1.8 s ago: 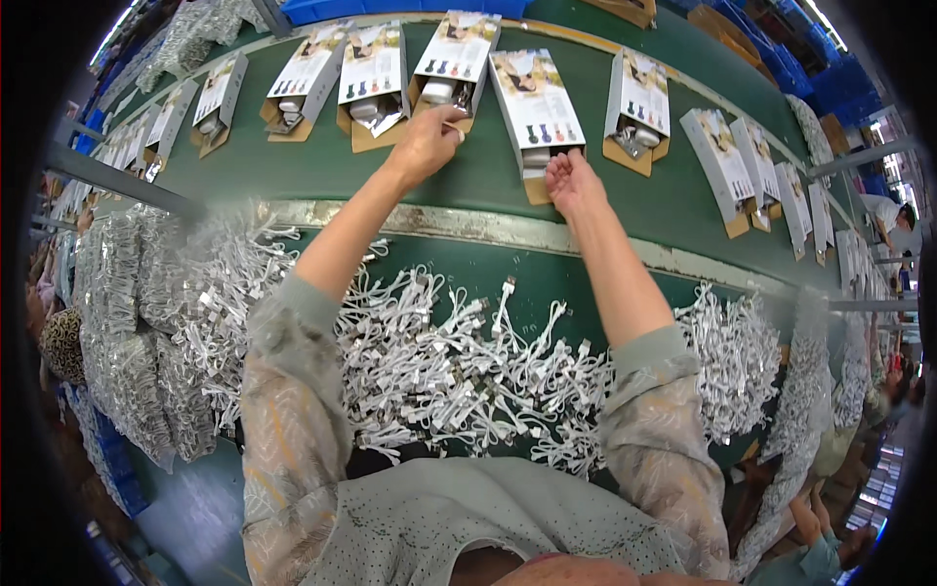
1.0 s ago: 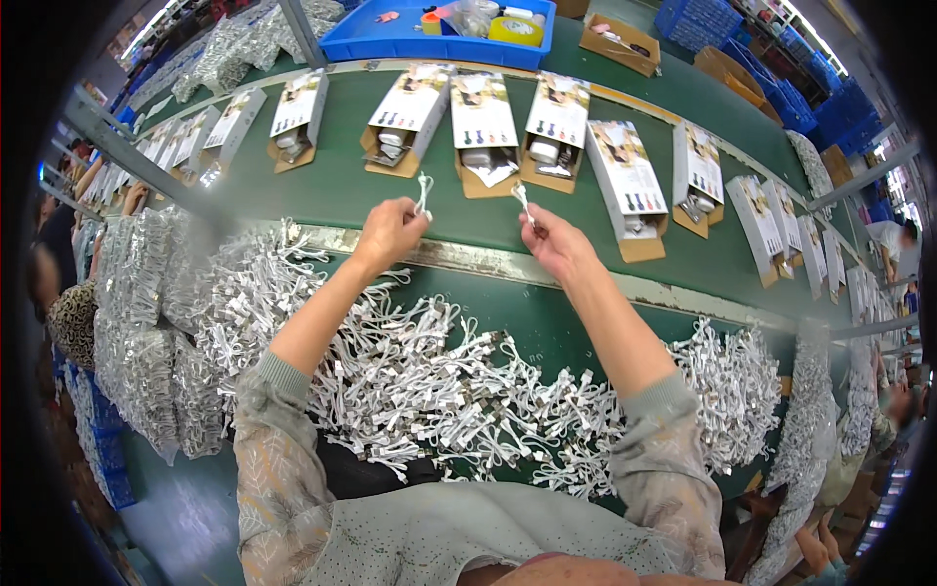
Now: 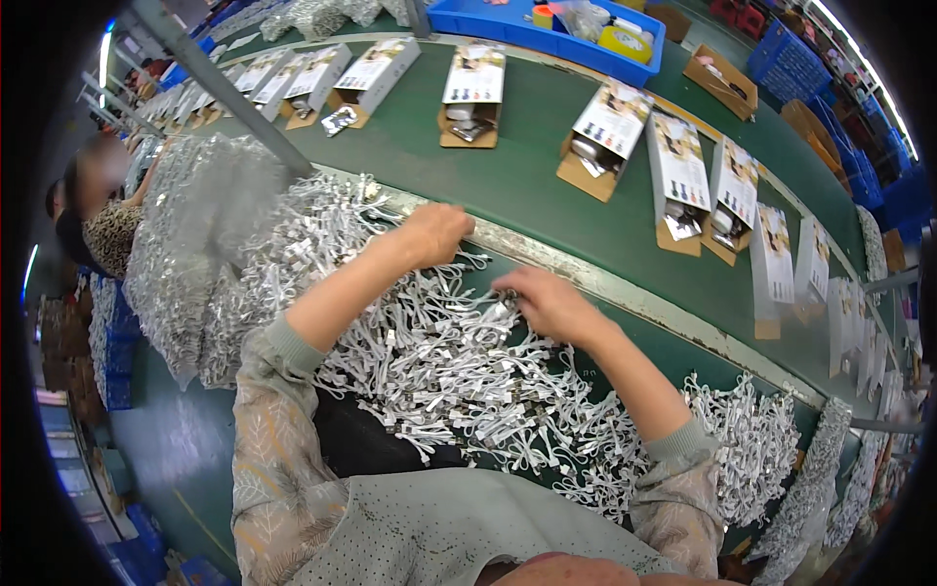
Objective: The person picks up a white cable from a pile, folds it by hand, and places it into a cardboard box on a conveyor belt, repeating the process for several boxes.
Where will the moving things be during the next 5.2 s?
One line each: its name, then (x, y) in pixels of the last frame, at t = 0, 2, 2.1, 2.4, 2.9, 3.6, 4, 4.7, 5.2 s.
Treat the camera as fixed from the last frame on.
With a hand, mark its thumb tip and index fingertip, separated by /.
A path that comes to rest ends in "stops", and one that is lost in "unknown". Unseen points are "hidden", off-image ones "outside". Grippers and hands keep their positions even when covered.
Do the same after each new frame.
silver foil packet: hidden (509, 157) (521, 158) (543, 169) (687, 215) stops
white folded cable: hidden hidden hidden (493, 334) (579, 271) (594, 193) hidden hidden hidden
white folded cable: hidden hidden hidden hidden (577, 233) (486, 164) (537, 181) hidden hidden
white folded cable: hidden hidden hidden hidden hidden hidden hidden (525, 306) (568, 189)
white folded cable: hidden hidden hidden hidden hidden hidden hidden (502, 314) (493, 178)
left hand: (446, 243)/(463, 232) (493, 149)/(489, 137) (503, 157)/(497, 139) (531, 198)/(528, 181) (578, 225)/(578, 209) (480, 179)/(473, 179) (529, 182)/(537, 175) (488, 317)/(480, 309) (486, 191)/(479, 196)
right hand: (519, 302)/(499, 287) (509, 308)/(507, 286) (503, 324)/(499, 299) (514, 338)/(513, 325) (583, 282)/(586, 286) (600, 195)/(598, 196) (649, 188)/(644, 194) (543, 326)/(547, 326) (569, 203)/(568, 203)

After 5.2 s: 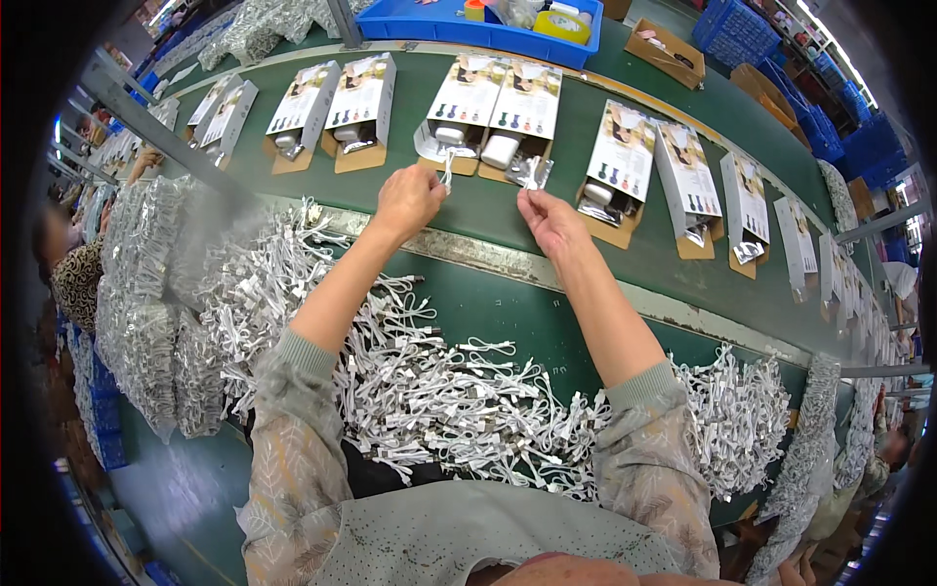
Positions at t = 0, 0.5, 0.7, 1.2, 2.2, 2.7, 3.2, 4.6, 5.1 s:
white folded cable: (447, 173) (501, 138) hidden hidden hidden hidden hidden hidden hidden
white folded cable: hidden hidden hidden (542, 305) (603, 190) hidden hidden hidden hidden
white folded cable: hidden hidden hidden (521, 290) (515, 179) hidden hidden hidden hidden
white folded cable: hidden hidden hidden hidden hidden (409, 277) (485, 203) hidden hidden
silver foil packet: hidden hidden hidden hidden (274, 147) (274, 147) (274, 147) (472, 151) (538, 155)
left hand: (441, 189)/(434, 194) (506, 154)/(501, 163) (550, 171)/(543, 178) (516, 289)/(515, 275) (516, 188)/(512, 179) (397, 268)/(394, 265) (470, 202)/(465, 200) (447, 151)/(444, 152) (504, 179)/(514, 155)
right hand: (531, 190)/(531, 190) (576, 173)/(565, 188) (523, 292)/(522, 288) (558, 315)/(565, 309) (616, 184)/(593, 205) (555, 301)/(569, 319) stops

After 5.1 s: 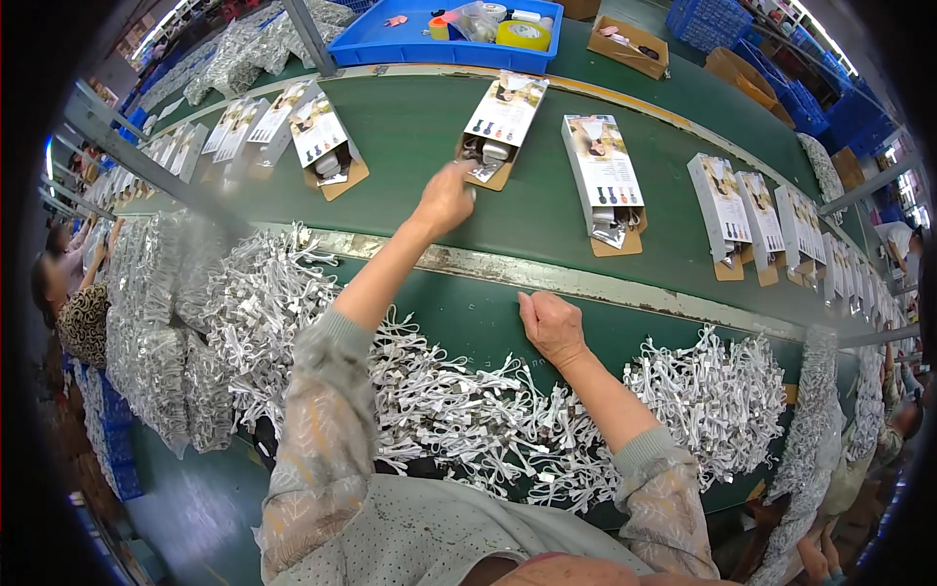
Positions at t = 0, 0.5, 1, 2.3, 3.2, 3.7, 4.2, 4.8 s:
white folded cable: hidden (482, 327) (426, 191) hidden hidden hidden hidden hidden
white folded cable: hidden hidden (462, 320) (462, 320) (478, 319) (481, 188) hidden hidden
white folded cable: hidden hidden hidden hidden (491, 353) (491, 353) (497, 355) (549, 211)
left hand: (465, 194)/(472, 172) (460, 333)/(459, 323) (425, 209)/(416, 216) (417, 165)/(414, 168) (451, 318)/(477, 299) (478, 203)/(469, 209) (480, 357)/(469, 351) (538, 214)/(535, 207)

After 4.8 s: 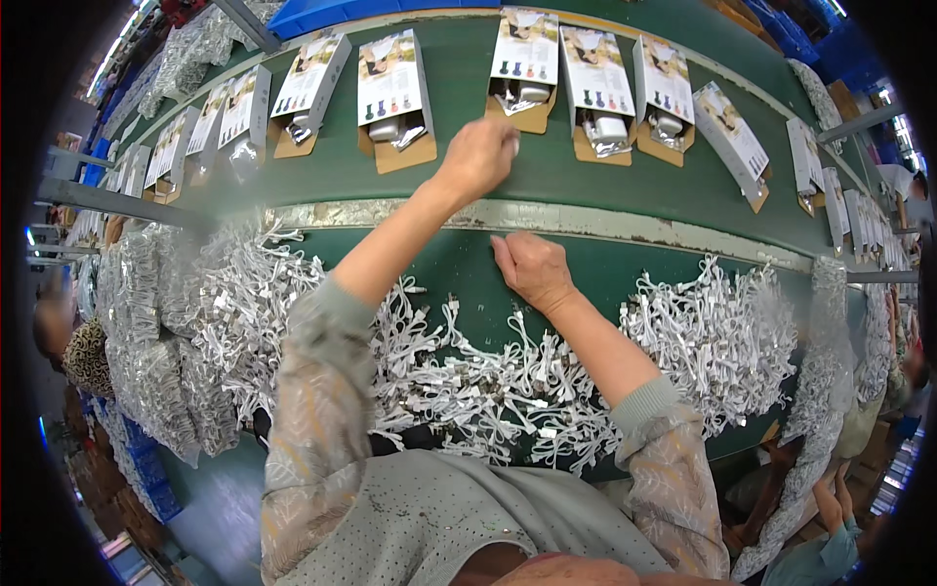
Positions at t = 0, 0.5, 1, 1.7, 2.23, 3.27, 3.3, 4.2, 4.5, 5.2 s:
white folded cable: hidden (494, 310) (551, 125) (623, 128) hidden hidden hidden hidden hidden hidden
white folded cable: hidden hidden hidden hidden (480, 341) (518, 246) (520, 245) hidden hidden hidden
left hand: (501, 149)/(498, 141) (467, 319)/(461, 312) (515, 152)/(510, 140) (378, 205)/(375, 201) (374, 200)/(371, 196) (487, 260)/(485, 253) (485, 259)/(484, 252) (520, 143)/(524, 121) (443, 252)/(460, 242) (441, 288)/(436, 279)
right hand: (491, 243)/(507, 255) (492, 240)/(509, 254) (494, 241)/(509, 252) (623, 135)/(631, 128) (507, 348)/(499, 330) (544, 254)/(551, 241) (546, 256)/(553, 244) (639, 157)/(643, 142) (542, 287)/(536, 275) (568, 140)/(570, 135)

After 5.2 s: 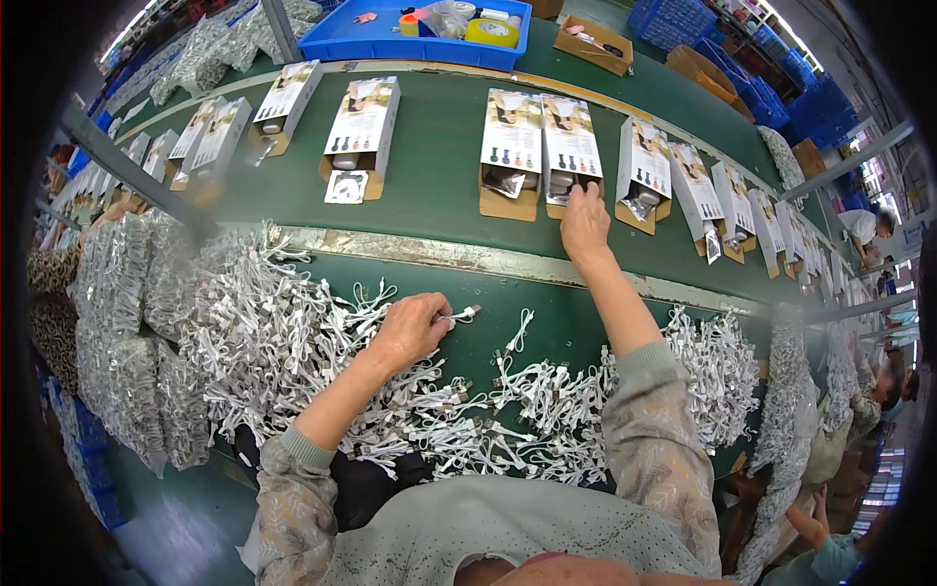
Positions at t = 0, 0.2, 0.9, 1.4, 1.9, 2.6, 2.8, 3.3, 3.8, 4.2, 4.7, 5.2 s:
white folded cable: (518, 331) (518, 331) (518, 331) (520, 202) hidden hidden hidden hidden hidden hidden hidden hidden
white folded cable: hidden hidden hidden hidden (426, 303) (424, 179) hidden hidden hidden hidden hidden hidden
white folded cable: hidden hidden hidden hidden (455, 317) (525, 141) hidden hidden hidden hidden hidden hidden
white folded cable: hidden hidden hidden hidden hidden hidden hidden (396, 300) (407, 290) (389, 204) hidden hidden
white folded cable: hidden hidden hidden hidden hidden hidden hidden (435, 336) (444, 161) hidden hidden hidden
left hand: (447, 323)/(443, 315) (456, 319)/(455, 309) (435, 326)/(438, 309) (401, 322)/(397, 311) (418, 283)/(416, 278) (418, 200)/(421, 193) (433, 200)/(442, 191) (389, 314)/(380, 308) (400, 301)/(392, 302) (391, 217)/(385, 219) (407, 333)/(407, 287) (406, 351)/(405, 338)
right hand: (569, 203)/(571, 199) (484, 327)/(481, 305) (542, 281)/(533, 266) (526, 215)/(532, 219) (457, 316)/(455, 288) (534, 147)/(535, 149) (538, 148)/(545, 141) (452, 338)/(450, 327) (448, 172)/(447, 172) (425, 301)/(418, 279) (457, 356)/(451, 329) (500, 346)/(502, 338)

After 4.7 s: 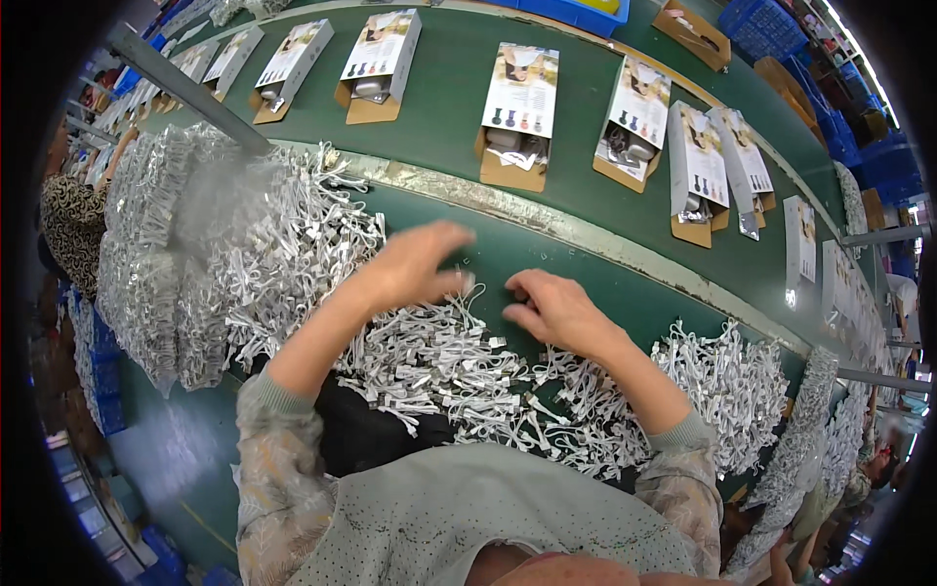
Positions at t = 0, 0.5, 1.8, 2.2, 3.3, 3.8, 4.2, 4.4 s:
white folded cable: hidden (485, 293) (474, 189) (463, 187) (461, 144) hidden hidden hidden
left hand: (459, 288)/(468, 239) (455, 306)/(456, 292) (459, 198)/(453, 205) (455, 187)/(450, 192) (424, 194)/(415, 183) (439, 199)/(431, 190) stops
right hand: (507, 321)/(506, 292) (553, 321)/(556, 312) (543, 171)/(541, 167) (479, 217)/(481, 206) (467, 168)/(465, 171) (444, 107)/(444, 128) (507, 283)/(512, 263) (525, 263)/(521, 250)

